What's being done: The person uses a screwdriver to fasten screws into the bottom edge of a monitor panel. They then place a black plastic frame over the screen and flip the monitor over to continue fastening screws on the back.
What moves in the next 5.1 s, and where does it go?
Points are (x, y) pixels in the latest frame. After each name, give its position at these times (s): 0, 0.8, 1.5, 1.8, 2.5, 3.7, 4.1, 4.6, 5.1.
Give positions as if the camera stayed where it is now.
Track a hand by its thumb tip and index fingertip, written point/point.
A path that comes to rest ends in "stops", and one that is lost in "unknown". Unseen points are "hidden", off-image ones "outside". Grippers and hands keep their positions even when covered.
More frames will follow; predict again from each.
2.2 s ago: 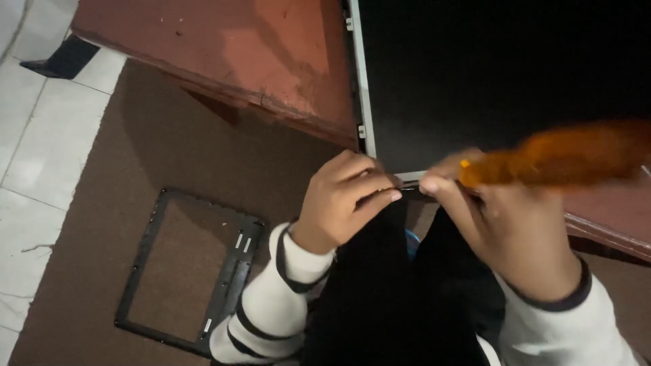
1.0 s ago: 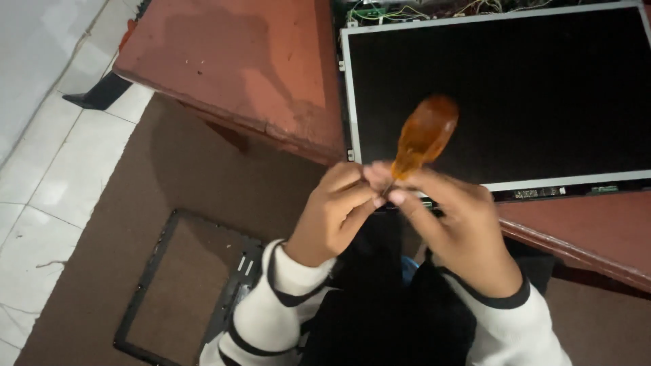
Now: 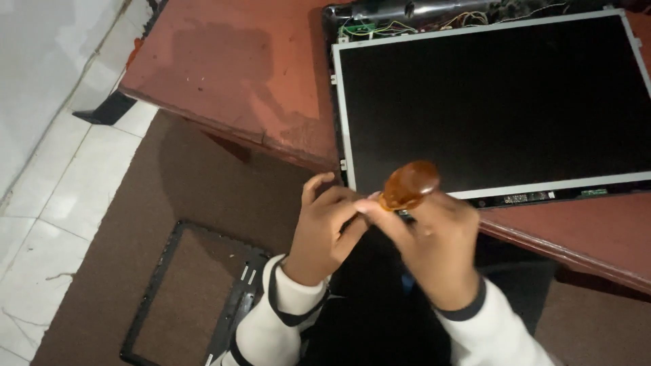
long orange-handled screwdriver: (399, 193) outside outside outside outside outside outside outside outside
monitor panel in black casing: (490, 102) (465, 84) (455, 92) (487, 86) stops
tiny black screw: hidden hidden outside hidden hidden (487, 293) (487, 293) (595, 248) (609, 242)
left hand: (367, 213)/(379, 199) (350, 106)/(351, 102) (361, 108)/(350, 94) (418, 169)/(418, 155) (539, 238)/(547, 240) (481, 225)/(582, 255) (482, 223)/(583, 260) (514, 229)/(514, 215) (530, 232)/(529, 210)
right hand: (360, 208)/(381, 199) outside outside outside outside/(644, 357) outside outside outside outside

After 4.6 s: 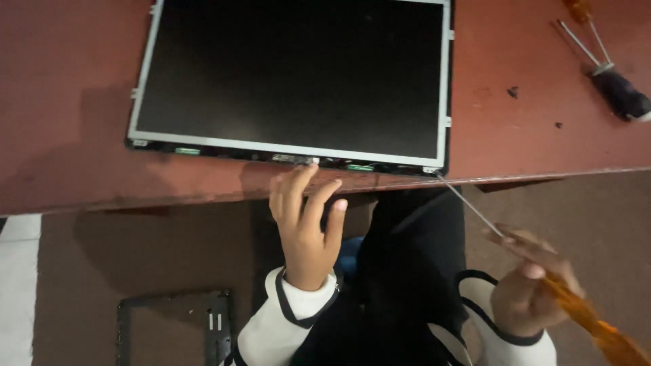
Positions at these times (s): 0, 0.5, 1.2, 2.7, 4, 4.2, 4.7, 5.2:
long orange-handled screwdriver: (549, 283) (543, 264) (542, 280) (584, 299) (564, 164) (564, 149) (547, 95) (515, 86)
left hand: (339, 198)/(339, 183) (373, 187)/(368, 166) (417, 185)/(414, 161) (436, 181)/(434, 192) (442, 163)/(439, 162) (441, 163)/(447, 147) (460, 157)/(464, 141) (461, 158)/(459, 155)
right hand: (552, 284)/(518, 252) (517, 247)/(503, 233) (546, 282)/(511, 248) (614, 314)/(539, 272) (504, 156)/(496, 160) (504, 149)/(498, 152) (480, 132)/(482, 128) (467, 122)/(487, 120)

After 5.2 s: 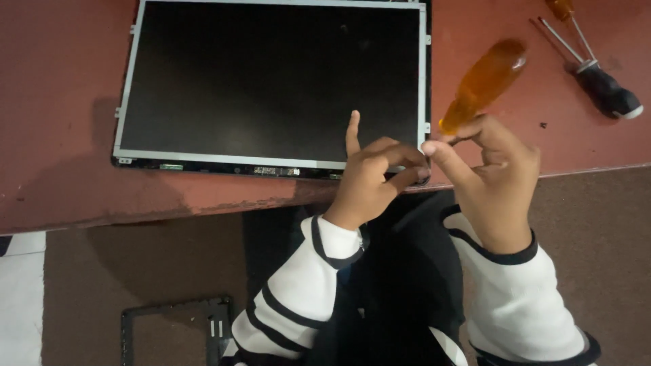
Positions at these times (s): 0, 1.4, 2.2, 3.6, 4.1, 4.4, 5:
long orange-handled screwdriver: (466, 104) (635, 182) outside (436, 283) (414, 299) (373, 300) (360, 313)
monitor panel in black casing: (277, 69) (277, 69) (279, 68) (45, 180) stops
tiny black screw: hidden hidden (552, 123) hidden hidden hidden (263, 268)
left hand: (428, 171)/(425, 169) (406, 155)/(413, 143) (446, 170)/(430, 141) (217, 303)/(237, 254) (227, 278)/(245, 279) (226, 269)/(231, 276) (209, 273)/(223, 282)
right hand: (422, 139)/(442, 137) (580, 166)/(604, 179) (637, 176)/(636, 192) (415, 274)/(405, 281) (390, 287)/(396, 284) (417, 357)/(402, 333) (393, 337)/(368, 315)

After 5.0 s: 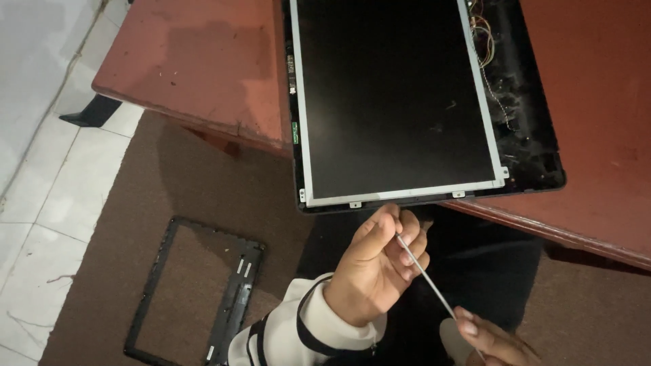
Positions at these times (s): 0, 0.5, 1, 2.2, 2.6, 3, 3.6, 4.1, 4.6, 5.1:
long orange-handled screwdriver: (455, 317) (449, 320) (430, 310) (415, 310) (443, 290) (410, 163) (378, 145) (375, 147) (378, 155) (383, 180)
monitor panel in black casing: (409, 71) (409, 71) (409, 71) (409, 71) (409, 71) (351, 101) (359, 100) (363, 98) (356, 97) (361, 91)
tiny black screw: (397, 234) (396, 233) hidden hidden (361, 204) hidden hidden hidden hidden hidden
left hand: (392, 216)/(391, 230) (390, 212)/(397, 230) (383, 207)/(382, 233) (386, 216)/(382, 236) (327, 237)/(327, 218) (354, 219)/(351, 212) (348, 203)/(352, 201) (349, 201)/(347, 204) (335, 203)/(345, 196) (348, 207)/(346, 200)
right hand: (487, 355)/(464, 323) outside/(454, 326) (450, 353)/(434, 315) (422, 353)/(411, 313) (520, 310)/(436, 265) (338, 215)/(347, 200) (333, 197)/(339, 183) (343, 196)/(335, 172) (340, 192)/(331, 174) (324, 205)/(341, 198)

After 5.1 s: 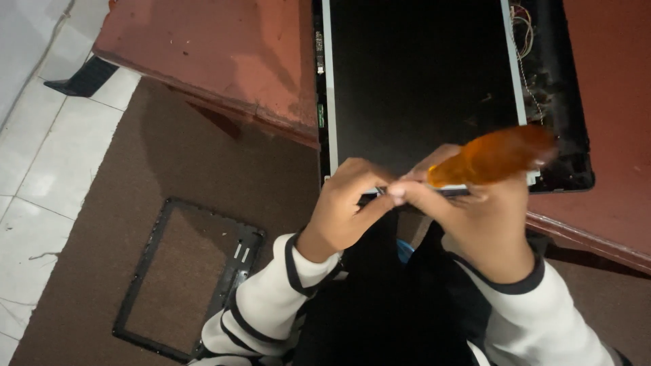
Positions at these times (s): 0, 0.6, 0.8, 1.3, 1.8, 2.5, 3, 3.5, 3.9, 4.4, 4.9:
long orange-handled screwdriver: (460, 169) (460, 174) (460, 175) (490, 241) outside outside outside outside outside outside outside
monitor panel in black casing: (439, 71) (442, 69) (438, 68) (448, 43) (436, 39) (476, 43) (474, 54) (469, 62) stops
tiny black screw: hidden hidden hidden hidden outside outside (519, 213) (513, 228) (507, 240) hidden hidden
left hand: (401, 197)/(398, 189) (396, 189)/(397, 195) (389, 186)/(392, 195) (402, 200)/(402, 200) (436, 149)/(424, 142) (468, 135)/(447, 129) (517, 231)/(515, 205) (532, 237)/(531, 238) (522, 227)/(513, 238) (520, 225)/(513, 237) (512, 198)/(504, 212)
right hand: (388, 193)/(407, 186) (407, 193)/(400, 173) (391, 183)/(439, 202) (426, 231)/(442, 213) outside outside outside outside outside/(622, 318) outside/(632, 323) (576, 283)/(610, 253)

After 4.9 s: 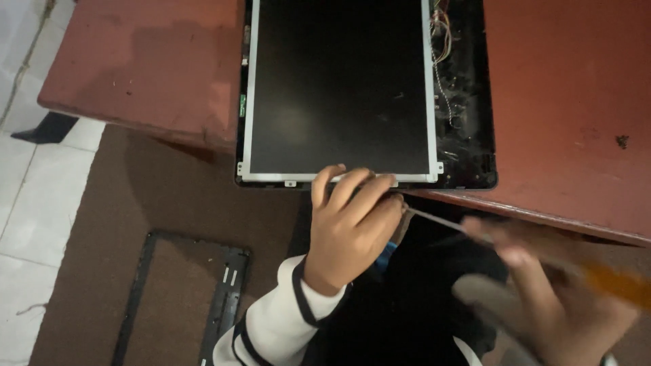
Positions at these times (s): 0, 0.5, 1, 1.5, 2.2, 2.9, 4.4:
long orange-handled screwdriver: (580, 271) (502, 175) (484, 167) (495, 145) (484, 134) (484, 135) (471, 108)
left hand: (399, 193)/(395, 207) (404, 179)/(396, 187) (405, 178)/(398, 183) (409, 185)/(407, 181) (409, 185)/(406, 184) (409, 187)/(406, 180) (411, 179)/(404, 182)
right hand: (483, 264)/(506, 232) (428, 185)/(430, 175) (420, 178)/(428, 170) (422, 166)/(431, 171) (422, 166)/(428, 163) (422, 167)/(427, 166) (416, 160)/(421, 156)

